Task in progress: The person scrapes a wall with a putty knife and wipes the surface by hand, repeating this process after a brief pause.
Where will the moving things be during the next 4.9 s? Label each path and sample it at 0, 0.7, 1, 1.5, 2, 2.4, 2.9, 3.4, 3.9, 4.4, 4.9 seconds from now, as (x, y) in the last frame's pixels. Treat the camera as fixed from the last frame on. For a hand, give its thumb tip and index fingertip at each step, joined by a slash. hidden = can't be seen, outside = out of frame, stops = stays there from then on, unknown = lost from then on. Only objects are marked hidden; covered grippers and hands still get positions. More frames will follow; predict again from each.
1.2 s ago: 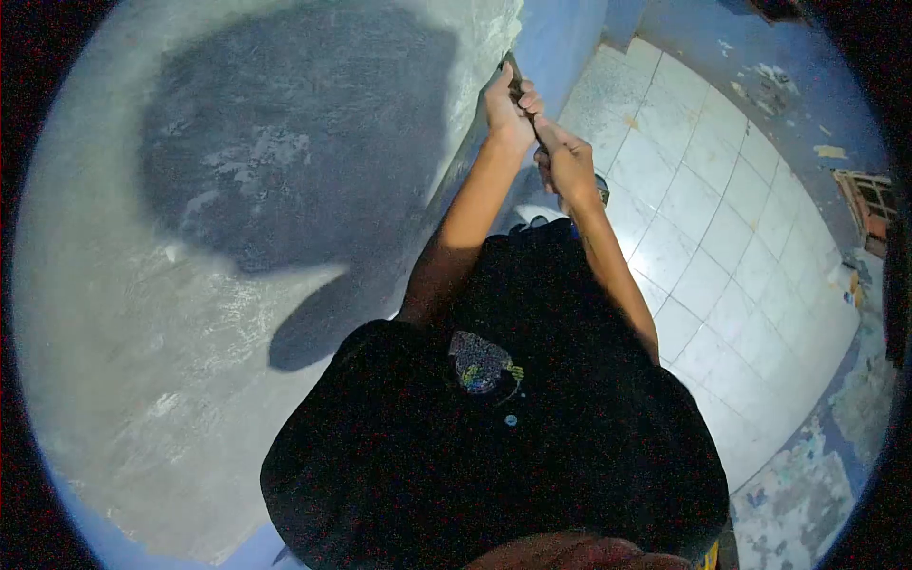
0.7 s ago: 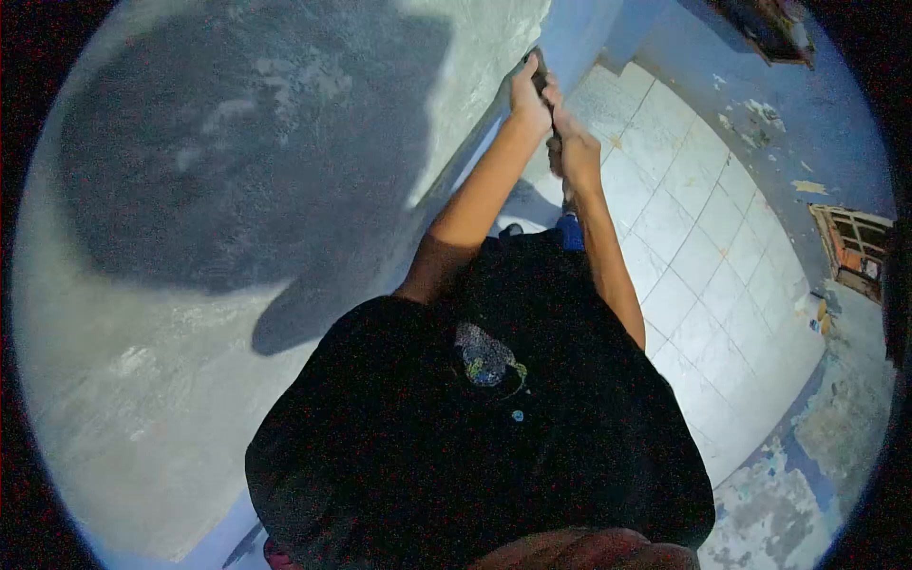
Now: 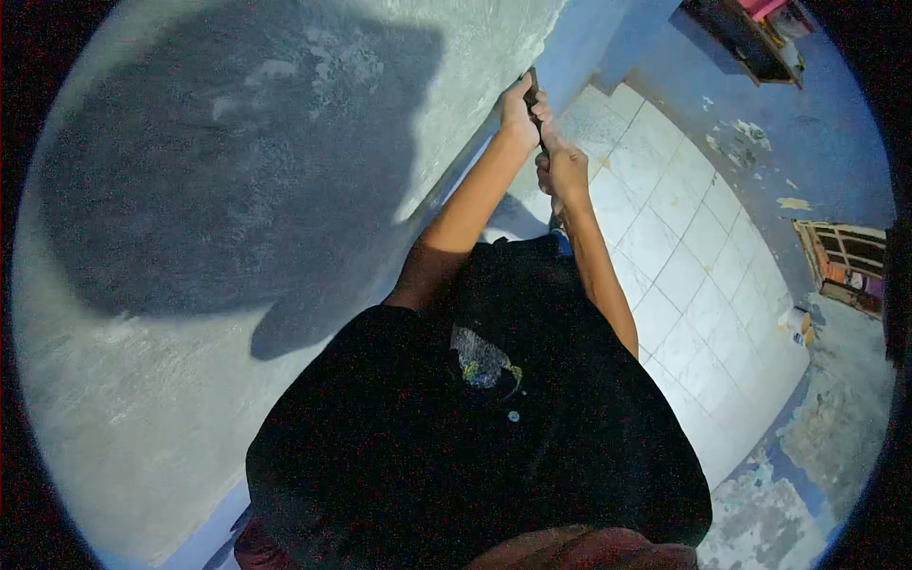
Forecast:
left hand: (528, 71)/(536, 87) (535, 72)/(542, 87) (524, 71)/(532, 87) (511, 82)/(511, 99) (520, 78)/(529, 92) (522, 77)/(529, 92) (521, 78)/(531, 93) (518, 71)/(528, 90) (511, 69)/(522, 80) (507, 71)/(513, 88) (507, 71)/(516, 89)
right hand: (552, 126)/(541, 144) (555, 127)/(543, 147) (545, 124)/(536, 141) (541, 134)/(533, 138) (544, 140)/(539, 136) (544, 138)/(537, 145) (555, 135)/(544, 133) (551, 134)/(542, 138) (550, 125)/(545, 128) (551, 122)/(541, 121) (547, 128)/(538, 121)

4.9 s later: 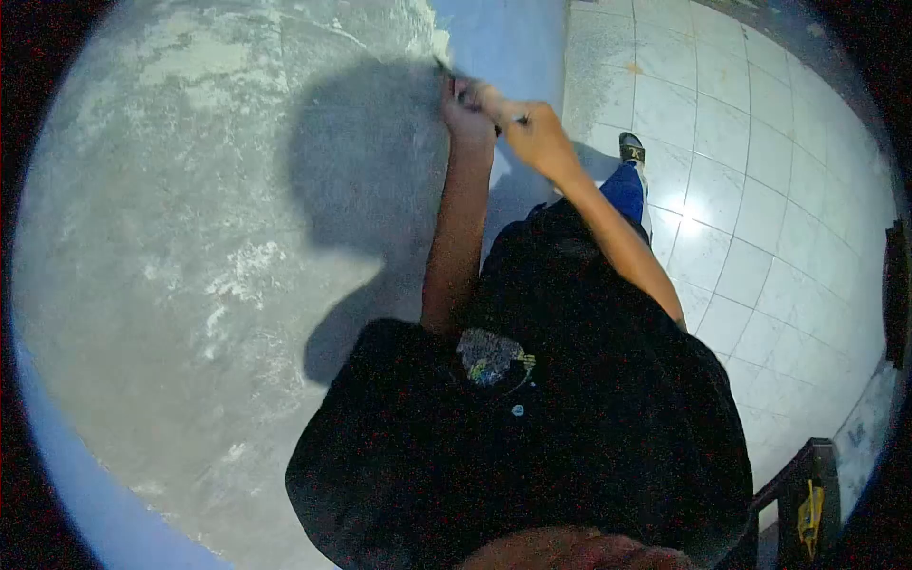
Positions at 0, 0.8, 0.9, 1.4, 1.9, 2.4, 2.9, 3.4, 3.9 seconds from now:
metal putty knife with dark handle: (473, 94) (489, 85) (486, 93) (496, 81) (693, 219) (712, 204) (734, 162) (749, 185) (538, 122)
left hand: (438, 73)/(455, 87) (448, 63)/(468, 77) (445, 65)/(467, 80) (458, 63)/(483, 72) (520, 232)/(527, 228) (535, 252)/(544, 247) (593, 239)/(599, 236) (607, 310)/(619, 297) (491, 192)/(510, 157)
right hand: (499, 111)/(490, 108) (507, 104)/(503, 104) (504, 103)/(500, 105) (520, 108)/(515, 111) (680, 214)/(681, 215) (705, 205)/(710, 216) (739, 170)/(741, 179) (743, 196)/(749, 202) (553, 141)/(543, 120)

